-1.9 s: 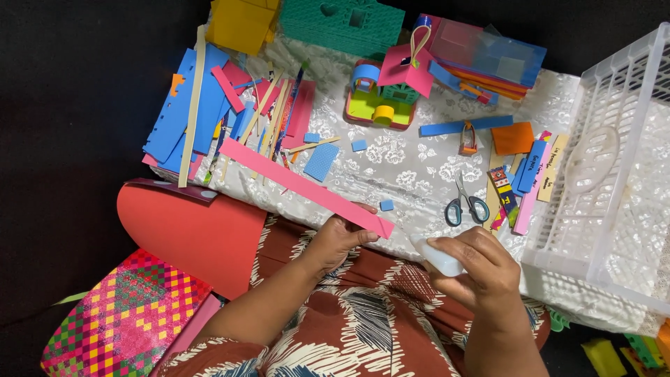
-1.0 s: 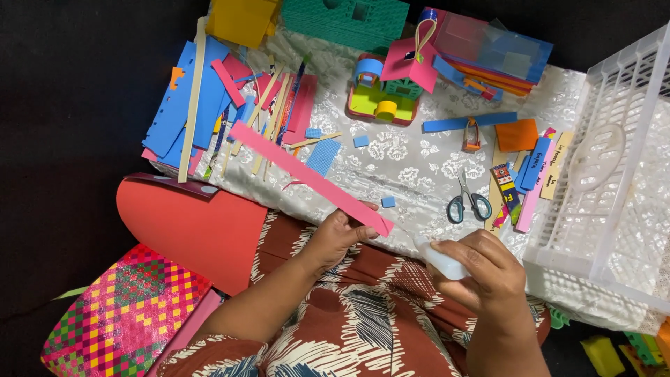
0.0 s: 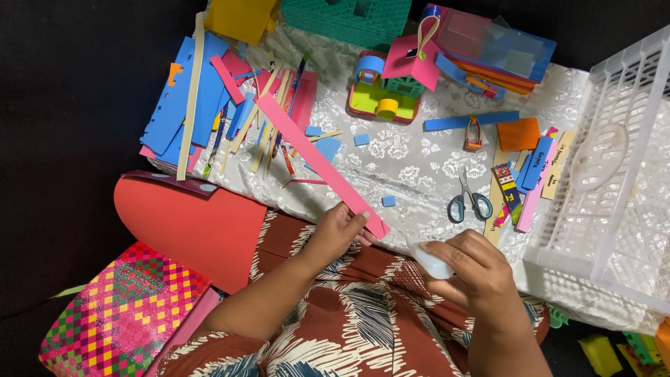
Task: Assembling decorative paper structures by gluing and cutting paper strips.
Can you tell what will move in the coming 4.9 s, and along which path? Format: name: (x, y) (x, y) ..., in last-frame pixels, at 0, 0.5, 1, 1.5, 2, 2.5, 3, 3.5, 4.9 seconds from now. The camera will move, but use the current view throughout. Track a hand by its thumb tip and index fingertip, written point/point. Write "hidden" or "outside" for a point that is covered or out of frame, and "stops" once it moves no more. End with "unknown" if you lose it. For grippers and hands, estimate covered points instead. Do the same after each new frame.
long pink paper strip: (322, 165) (326, 167) (325, 166) (326, 167) (327, 166) (328, 167) (328, 167) (328, 167) (328, 143)
white glue bottle: (431, 262) (427, 257) (433, 265) (428, 260) (427, 260) (424, 256) (427, 260) (429, 264) (428, 159)
left hand: (366, 217)/(369, 217) (368, 220)/(371, 217) (366, 217)/(368, 216) (366, 218)/(370, 217) (367, 218)/(370, 216) (368, 219)/(371, 217) (368, 219)/(371, 216) (366, 218)/(370, 215) (351, 198)/(349, 199)
right hand: (426, 277)/(425, 245) (418, 271)/(418, 242) (420, 286)/(425, 249) (418, 279)/(421, 246) (416, 279)/(419, 244) (416, 274)/(415, 242) (417, 279)/(419, 246) (423, 276)/(420, 247) (420, 168)/(436, 145)

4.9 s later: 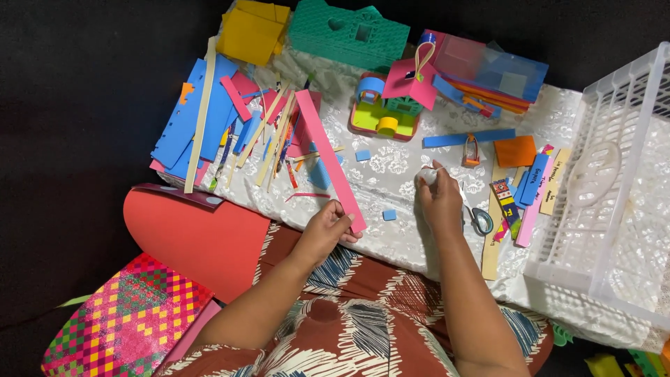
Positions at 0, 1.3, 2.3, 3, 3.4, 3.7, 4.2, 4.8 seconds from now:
long pink paper strip: (330, 161) (322, 168) (273, 254) (282, 289) (302, 293) (304, 293) (290, 297) (286, 298)
small blue paper square: (389, 215) (396, 225) (389, 239) (387, 241) (388, 240) (386, 242) (382, 246) (384, 249)
left hand: (352, 215)/(350, 215) (366, 221)/(363, 217) (376, 239)/(369, 236) (378, 244)/(367, 244) (378, 245)/(369, 244) (375, 245)/(365, 244) (373, 246)/(364, 247) (374, 248)/(363, 251)
right hand: (420, 185)/(435, 163) (398, 230)/(404, 219) (396, 242)/(395, 245) (391, 245)/(392, 247) (390, 247)/(391, 247) (389, 249)/(389, 249) (389, 254)/(381, 256) (390, 253)/(384, 257)

